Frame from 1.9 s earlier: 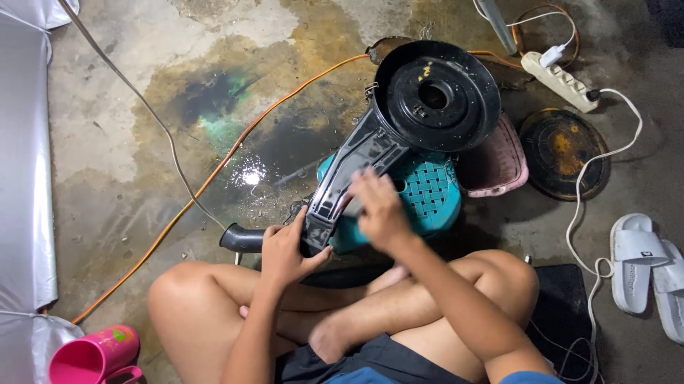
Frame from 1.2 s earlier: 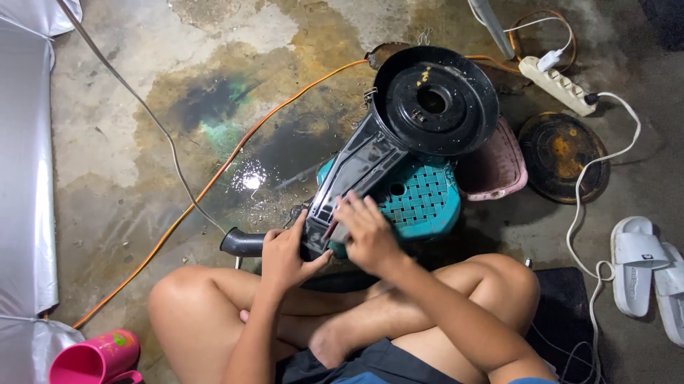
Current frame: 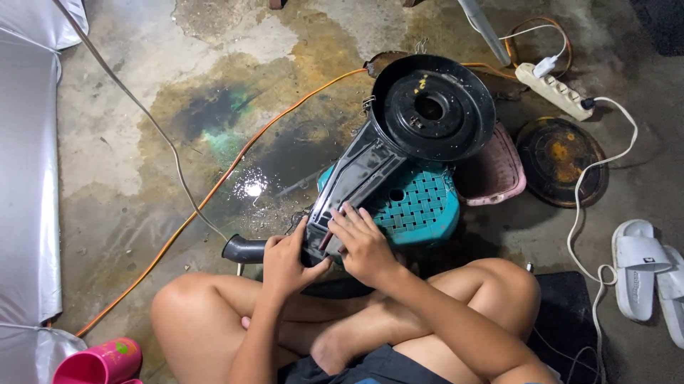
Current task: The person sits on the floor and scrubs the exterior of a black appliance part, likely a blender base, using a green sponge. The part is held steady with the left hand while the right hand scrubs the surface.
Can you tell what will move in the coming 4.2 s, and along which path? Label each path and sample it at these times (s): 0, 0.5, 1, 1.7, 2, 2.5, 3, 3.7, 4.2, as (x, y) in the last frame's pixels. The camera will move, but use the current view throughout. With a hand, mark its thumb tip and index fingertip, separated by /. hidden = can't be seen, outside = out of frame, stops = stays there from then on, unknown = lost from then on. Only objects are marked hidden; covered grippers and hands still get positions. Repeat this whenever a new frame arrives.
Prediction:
small scrubbing sponge: (333, 244) (342, 230) (360, 203) (334, 242) (346, 218) (336, 238) (347, 221) (336, 237) (336, 238)
right hand: (345, 244)/(327, 223) (356, 234)/(337, 211) (372, 210)/(358, 187) (348, 244)/(329, 224) (359, 223)/(345, 203) (349, 241)/(329, 221) (359, 221)/(342, 204) (349, 239)/(329, 220) (350, 239)/(330, 220)

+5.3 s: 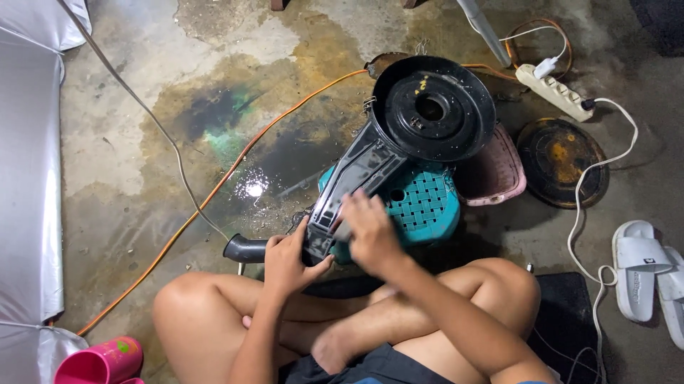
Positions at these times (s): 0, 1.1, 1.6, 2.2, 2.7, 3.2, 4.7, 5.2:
small scrubbing sponge: (343, 229) (368, 198) (360, 208) (334, 249) (346, 230) (363, 202) (332, 247) (335, 244)
right hand: (356, 231)/(339, 208) (379, 204)/(367, 185) (375, 212)/(361, 192) (351, 248)/(327, 230) (360, 227)/(343, 211) (376, 208)/(363, 186) (347, 245)/(325, 227) (351, 240)/(328, 224)

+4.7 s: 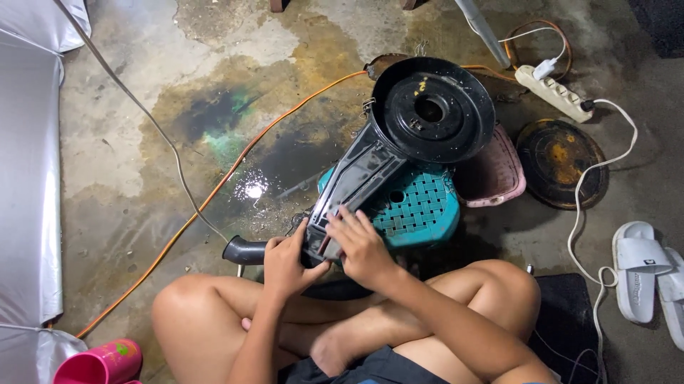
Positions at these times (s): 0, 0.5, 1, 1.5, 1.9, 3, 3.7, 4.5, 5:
small scrubbing sponge: (331, 247) (335, 245) (349, 219) (363, 199) (352, 213) (331, 247) (358, 206) (362, 202) (348, 220)
right hand: (346, 246)/(325, 228) (350, 241)/(328, 225) (365, 217)/(347, 202) (375, 206)/(361, 184) (367, 216)/(351, 198) (345, 245)/(324, 226) (372, 211)/(358, 190) (375, 209)/(362, 186) (362, 220)/(346, 203)

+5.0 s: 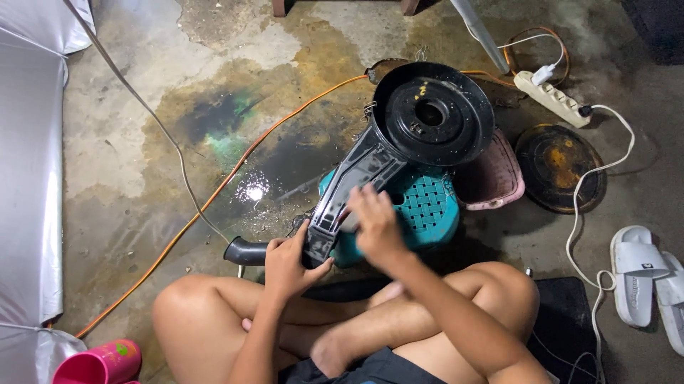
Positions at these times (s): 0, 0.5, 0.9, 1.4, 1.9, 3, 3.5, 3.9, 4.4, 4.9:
small scrubbing sponge: (349, 222) (331, 245) (337, 235) (331, 248) (341, 237) (344, 231) (334, 248) (333, 248) (333, 250) (342, 236)
right hand: (364, 222)/(347, 205) (347, 243)/(326, 227) (353, 232)/(332, 217) (348, 247)/(325, 229) (354, 234)/(336, 220) (359, 231)/(340, 211) (348, 247)/(328, 227) (349, 244)/(327, 227) (349, 248)/(326, 229) (358, 234)/(337, 217)

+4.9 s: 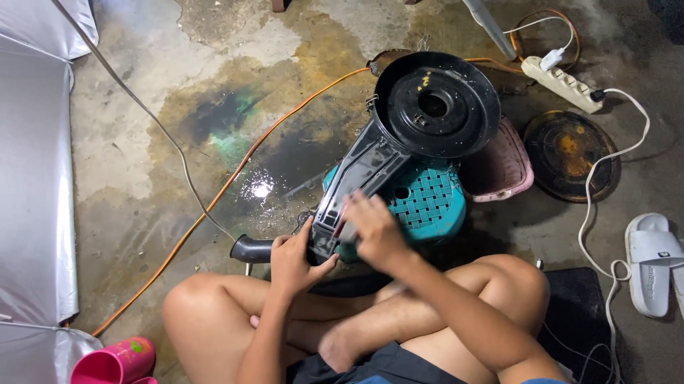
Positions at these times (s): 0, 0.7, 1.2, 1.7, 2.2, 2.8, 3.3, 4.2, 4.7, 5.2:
small scrubbing sponge: (346, 230) (343, 234) (336, 244) (349, 226) (366, 199) (337, 243) (346, 232) (361, 204) (360, 204) (341, 232)
right hand: (362, 228)/(341, 212) (360, 230)/(337, 215) (353, 242)/(329, 225) (363, 221)/(345, 210) (379, 204)/(367, 180) (352, 244)/(333, 219) (358, 228)/(342, 209) (375, 206)/(362, 180) (373, 208)/(360, 182) (356, 231)/(339, 208)

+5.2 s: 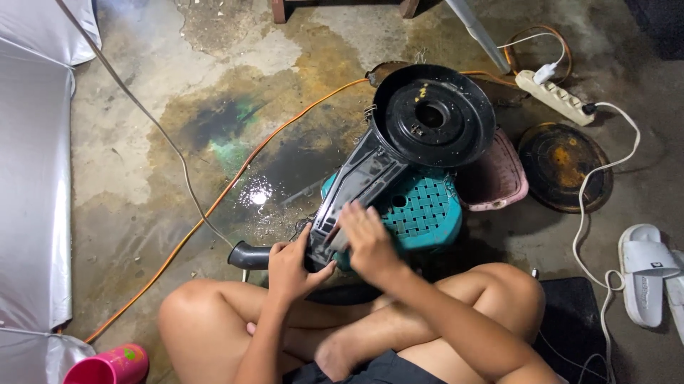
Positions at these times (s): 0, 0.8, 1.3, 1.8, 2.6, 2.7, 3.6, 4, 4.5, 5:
small scrubbing sponge: (339, 239) (347, 231) (335, 255) (340, 250) (335, 252) (353, 222) (358, 214) (360, 214) (348, 234) (340, 252)
right hand: (354, 238)/(337, 215) (363, 230)/(345, 207) (353, 253)/(329, 231) (355, 247)/(332, 228) (350, 249)/(326, 227) (368, 220)/(350, 198) (372, 219)/(360, 192) (373, 218)/(363, 191) (365, 236)/(348, 210) (355, 252)/(334, 228)

